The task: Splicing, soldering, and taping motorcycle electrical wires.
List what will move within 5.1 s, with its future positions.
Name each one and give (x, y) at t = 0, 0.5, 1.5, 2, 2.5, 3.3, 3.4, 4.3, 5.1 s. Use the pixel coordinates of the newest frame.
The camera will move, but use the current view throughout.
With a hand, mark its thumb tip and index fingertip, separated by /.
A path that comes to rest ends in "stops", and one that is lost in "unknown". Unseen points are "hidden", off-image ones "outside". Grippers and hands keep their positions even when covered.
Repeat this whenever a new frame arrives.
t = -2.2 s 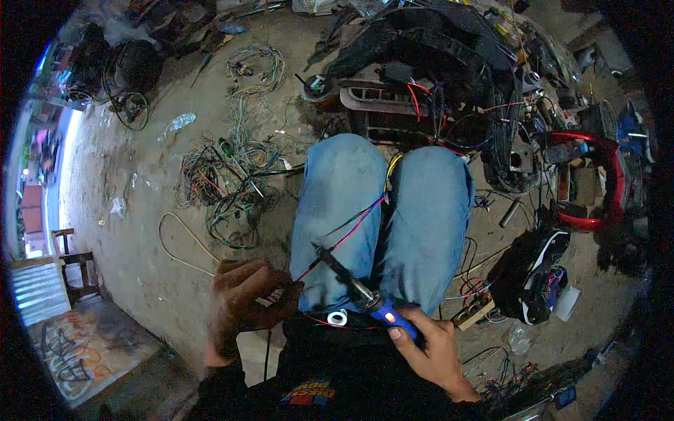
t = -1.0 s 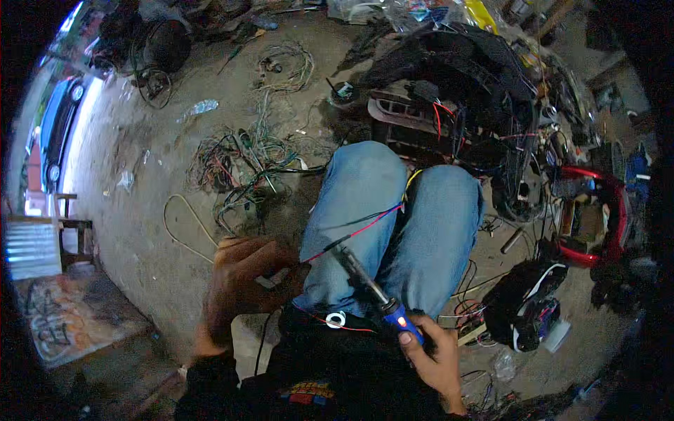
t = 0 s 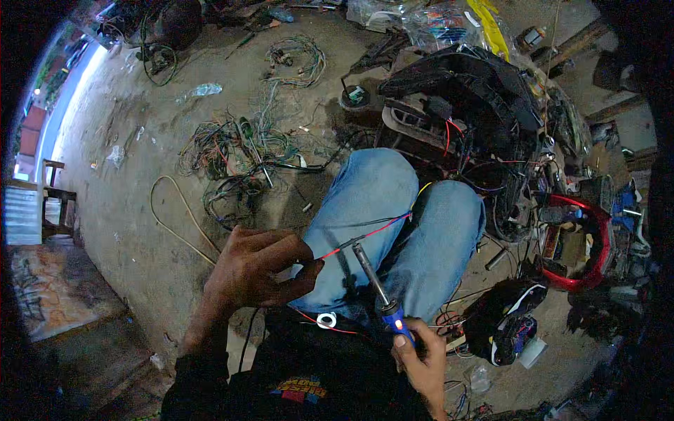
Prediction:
blue-handled soldering iron: (383, 296) (383, 296) (387, 295) (387, 296) (388, 296) (424, 315) (427, 316) (427, 324) (548, 296)
relay with red, blue and yellow wires: (355, 239) (357, 240) (358, 239) (356, 238) (356, 238) (373, 274) (375, 276) (373, 281) (341, 224)
left hand: (314, 265)/(302, 264) (313, 267)/(300, 266) (309, 265)/(298, 267) (307, 261)/(293, 263) (306, 263)/(293, 265) (324, 314)/(328, 313) (329, 323)/(332, 322) (320, 331)/(331, 324) (250, 238)/(243, 229)
right hand: (393, 337)/(395, 333) (393, 337)/(394, 333) (398, 335)/(400, 331) (399, 335)/(400, 331) (403, 336)/(403, 330) (448, 352)/(451, 341) (451, 351)/(455, 340) (455, 361)/(462, 346) (526, 329)/(527, 320)

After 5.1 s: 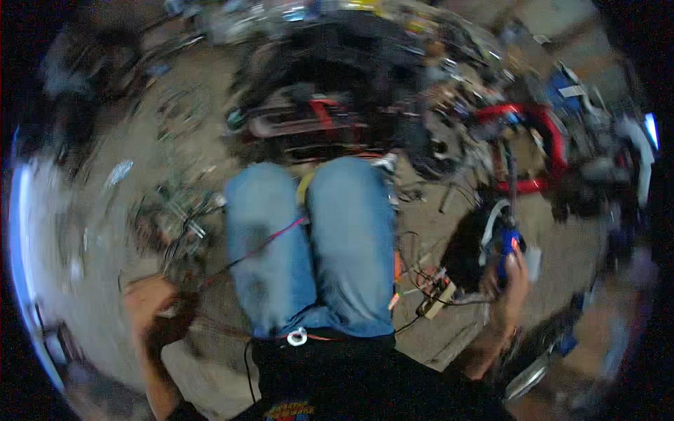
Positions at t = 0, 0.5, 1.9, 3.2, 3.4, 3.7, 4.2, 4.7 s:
blue-handled soldering iron: (512, 216) (434, 228) (441, 216) stops
relay with red, blue and yellow wires: (258, 248) (258, 235) (256, 238) (224, 236) (219, 239) (234, 179) (414, 130) (408, 132)
left hand: (189, 298)/(178, 293) (222, 265)/(222, 255) (211, 256)/(209, 254) (105, 268)/(95, 284) (105, 261)/(96, 279) (94, 229)/(89, 249) (141, 168)/(121, 184) (134, 179)/(115, 196)
right hand: (502, 260)/(501, 248) (432, 238)/(436, 242) (432, 227)/(442, 232) (312, 230)/(311, 196) (306, 229)/(308, 206) (371, 179)/(383, 157) (507, 154)/(524, 154) (491, 156)/(513, 153)

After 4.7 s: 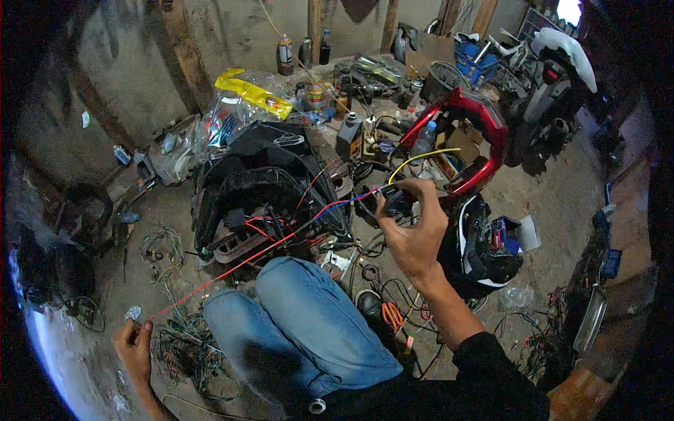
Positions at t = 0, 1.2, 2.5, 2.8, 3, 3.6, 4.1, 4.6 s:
relay with red, blue and yellow wires: (305, 224) (303, 238) (240, 274) (236, 271) (239, 269) (240, 285) (221, 265) (188, 284)
orange-handled scissors: (392, 313) (392, 313) (392, 313) (392, 313) (392, 313) (407, 313) (418, 313) (288, 395)
left hand: (144, 323)/(135, 338) (148, 316)/(144, 311) (121, 359)/(116, 353) (122, 364)/(115, 358) (122, 364)/(116, 358) (114, 368)/(109, 363) (143, 370)/(140, 368) (161, 383)/(158, 382)
right hand: (383, 201)/(401, 185) (413, 200)/(426, 194) (306, 333)/(313, 308) (305, 312)/(307, 284) (312, 315)/(315, 281) (395, 309)/(400, 299) (418, 308)/(422, 291) (304, 402)/(279, 371)

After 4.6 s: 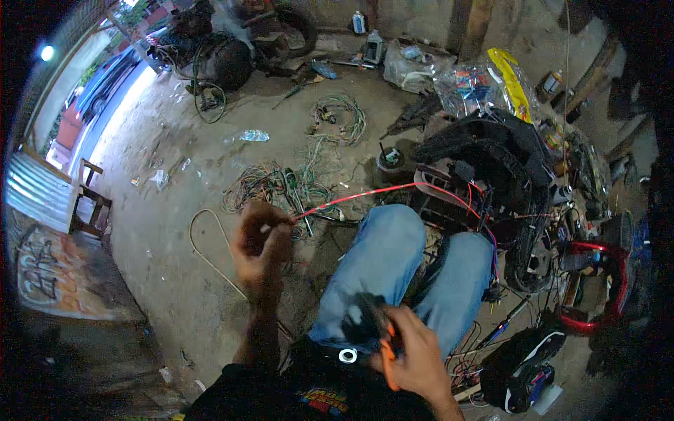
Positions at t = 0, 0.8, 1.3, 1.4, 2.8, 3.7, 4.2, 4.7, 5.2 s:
relay with red, blue and yellow wires: (427, 184) (429, 186) (449, 211) (448, 212) (432, 215) (437, 229) (406, 263) (393, 213) (408, 207)
orange-handled scissors: (386, 342) (339, 286) (281, 268) (281, 267) (450, 374) (437, 372) (430, 371) stops
left hand: (280, 224)/(277, 220) (296, 241)/(297, 213) (244, 240)/(248, 209) (241, 237)/(247, 209) (243, 191)/(257, 196) (240, 199)/(247, 202) (261, 210)/(264, 220) (247, 166)/(246, 158) (238, 130)/(232, 123)
right hand: (375, 353)/(390, 313) (339, 307)/(341, 276) (299, 310)/(308, 266) (298, 310)/(306, 262) (452, 372)/(471, 366) (481, 279)/(499, 266) (467, 292)/(489, 297) (436, 290)/(456, 280) (417, 303)/(445, 281)

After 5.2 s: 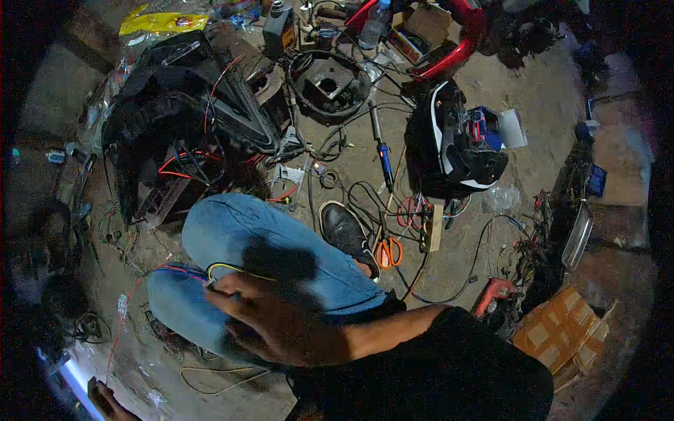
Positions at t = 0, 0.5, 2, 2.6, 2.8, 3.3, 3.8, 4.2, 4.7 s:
relay with red, blue and yellow wires: (156, 270) (160, 259) (119, 298) (114, 297) (117, 295) (120, 289) stops
long black wire sleeve tubing: hidden (367, 207) (302, 202) (222, 277) (232, 279) (240, 276) (243, 273) (240, 273) (237, 274)
right hand: (236, 324)/(217, 293) (357, 216)/(361, 207) (299, 204)/(303, 170) (242, 280)/(222, 262) (246, 284)/(234, 267) (250, 278)/(236, 263) (248, 272)/(234, 262) (244, 275)/(237, 260) (250, 276)/(234, 261)

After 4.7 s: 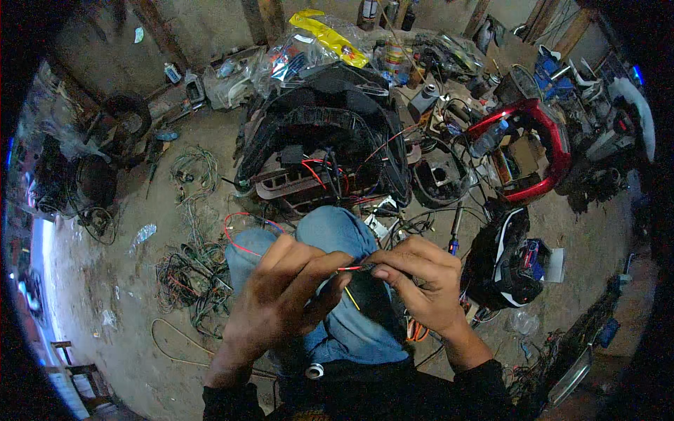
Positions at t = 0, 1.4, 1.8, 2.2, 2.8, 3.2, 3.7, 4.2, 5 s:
relay with red, blue and yellow wires: (258, 217) (261, 216) (271, 228) (284, 240) (291, 236) (263, 243) (262, 253) (262, 253) (276, 251)
long black wire sleeve tubing: (369, 267) (359, 297) (387, 278) (295, 296) (403, 281) (376, 297) (371, 301) (369, 306) (385, 297)
left hand: (334, 278)/(345, 258) (323, 309)/(334, 294) (219, 278)/(210, 263) (280, 297)/(283, 295) (274, 287)/(273, 296) (247, 296)/(266, 301) (289, 296)/(298, 307) (289, 298)/(297, 295) (316, 279)/(324, 282)
right hand: (377, 273)/(374, 257) (371, 306)/(368, 288) (381, 290)/(380, 272) (317, 305)/(299, 309) (353, 305)/(345, 290) (472, 191)/(478, 187) (470, 193)/(472, 190) (467, 188)/(469, 186) (467, 192)/(465, 184)

